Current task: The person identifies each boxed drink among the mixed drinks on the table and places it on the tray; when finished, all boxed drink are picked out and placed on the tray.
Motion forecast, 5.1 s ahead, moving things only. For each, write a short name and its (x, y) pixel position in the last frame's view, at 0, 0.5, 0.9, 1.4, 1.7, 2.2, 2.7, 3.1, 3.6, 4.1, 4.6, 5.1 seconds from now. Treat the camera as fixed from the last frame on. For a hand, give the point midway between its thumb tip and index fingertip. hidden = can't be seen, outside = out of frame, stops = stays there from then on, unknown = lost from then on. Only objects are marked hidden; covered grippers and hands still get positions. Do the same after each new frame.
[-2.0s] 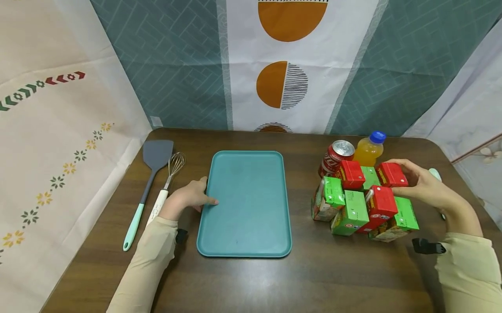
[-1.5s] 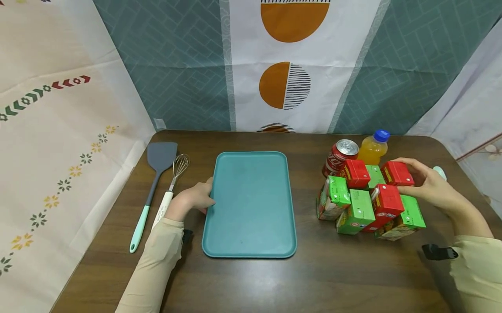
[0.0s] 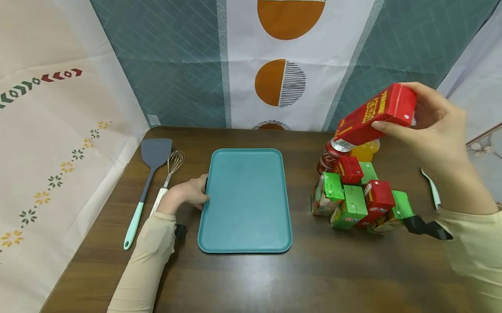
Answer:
red drink carton: (375, 116) (299, 131) (263, 143) (235, 150) (225, 151) (220, 150) stops
right hand: (385, 107) (299, 119) (260, 130) (231, 135) (216, 139) (211, 138) (214, 138) (230, 142) (263, 183) (338, 204) (390, 210) (390, 206)

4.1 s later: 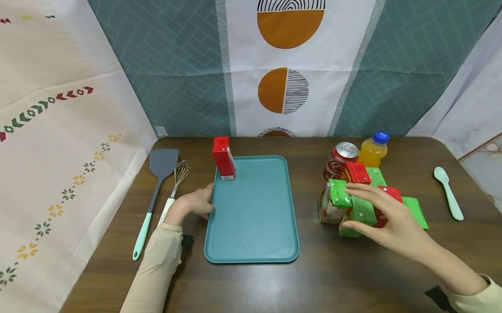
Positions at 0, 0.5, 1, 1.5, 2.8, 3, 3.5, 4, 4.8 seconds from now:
green-topped juice carton: (415, 212) (415, 212) (407, 222) (406, 222) (402, 162) (401, 150) (335, 133) (279, 152) (249, 160)
right hand: (343, 212) (399, 216) stops

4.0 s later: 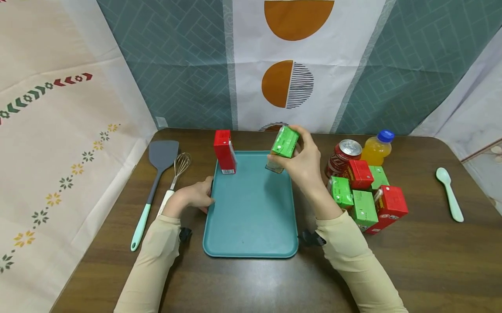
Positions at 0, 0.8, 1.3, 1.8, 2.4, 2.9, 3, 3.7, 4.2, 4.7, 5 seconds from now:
green-topped juice carton: (282, 148) (251, 155) stops
red drink carton: (388, 208) (388, 208) (388, 208) (388, 208) (388, 208) (388, 208) (388, 208) (388, 208) (391, 211) (390, 210) (399, 210)
right hand: (278, 141) (246, 146) (243, 147) (244, 144) (260, 154) (320, 185) (336, 192) (381, 210) (385, 202) (387, 203) (401, 205)

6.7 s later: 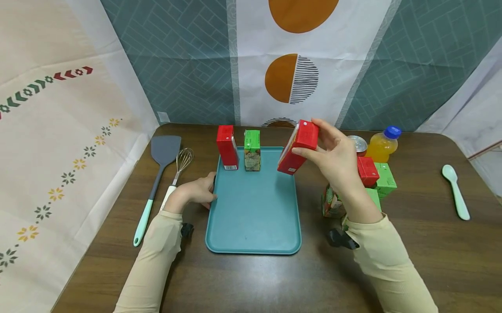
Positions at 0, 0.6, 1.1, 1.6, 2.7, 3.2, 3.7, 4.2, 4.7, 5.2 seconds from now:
red drink carton: (298, 147) (279, 150) (276, 150) stops
light green chrysanthemum tea carton: (373, 200) (373, 200) (373, 200) (373, 200) (373, 200) (373, 200) (373, 200) (364, 211) (365, 214) (368, 220)
right hand: (303, 131) (279, 135) (272, 138) (272, 133) (287, 145) (319, 175) (351, 199) (361, 207) (359, 211) (363, 218)

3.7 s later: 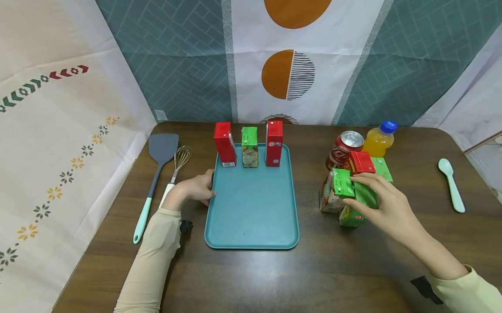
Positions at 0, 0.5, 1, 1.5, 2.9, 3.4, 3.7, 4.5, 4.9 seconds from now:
light green chrysanthemum tea carton: (357, 206) (359, 205) (360, 208) (363, 214) (286, 200) (254, 184) (242, 176) (228, 176) (226, 175)
right hand: (347, 194) (357, 202) (356, 206) (359, 213) (282, 196) (247, 179) (235, 171) (221, 170) (219, 169)

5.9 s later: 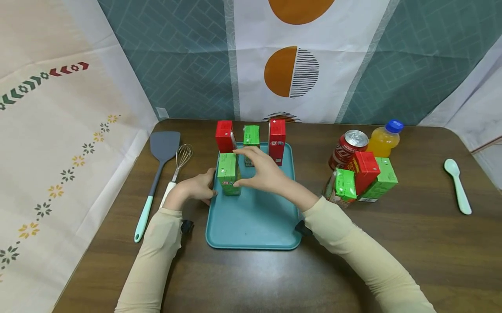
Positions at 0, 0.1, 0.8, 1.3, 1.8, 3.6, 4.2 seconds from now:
light green chrysanthemum tea carton: (381, 180) (381, 180) (381, 180) (381, 180) (382, 180) hidden (339, 177)
right hand: (232, 168) (240, 170) (320, 182) (368, 174) (377, 176) unknown

